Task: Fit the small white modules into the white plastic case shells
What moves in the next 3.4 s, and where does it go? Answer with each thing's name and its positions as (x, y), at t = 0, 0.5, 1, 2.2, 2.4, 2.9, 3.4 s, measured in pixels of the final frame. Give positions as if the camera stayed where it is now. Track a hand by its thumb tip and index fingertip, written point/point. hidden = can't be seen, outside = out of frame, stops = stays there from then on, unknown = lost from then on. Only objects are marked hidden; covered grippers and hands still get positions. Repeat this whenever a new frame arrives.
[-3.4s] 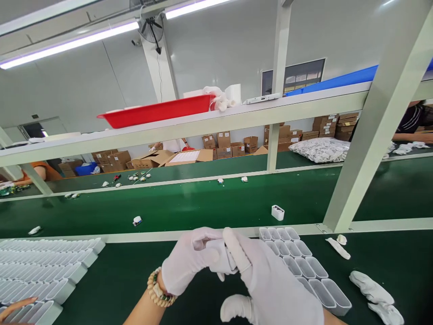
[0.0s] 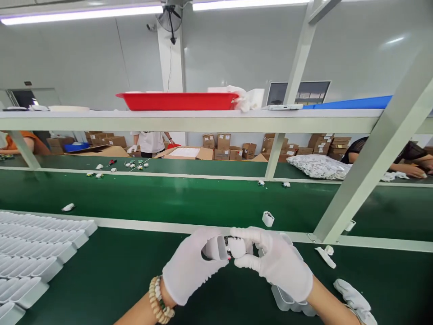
white plastic case shell: (216, 249) (212, 254) (213, 260) (214, 264) (217, 268) (229, 282) (227, 277)
small white module: (235, 247) (235, 254) (233, 259) (235, 261) (237, 262) (249, 278) (247, 277)
left hand: (223, 261)/(222, 241) (213, 259)/(220, 245) (210, 265)/(221, 253) (212, 271)/(215, 248) (212, 274)/(217, 252) (225, 281)/(232, 269) (221, 289)/(228, 263)
right hand: (237, 259)/(228, 236) (229, 271)/(217, 244) (227, 272)/(218, 259) (221, 269)/(216, 250) (225, 267)/(217, 242) (224, 308)/(208, 236) (235, 286)/(203, 238)

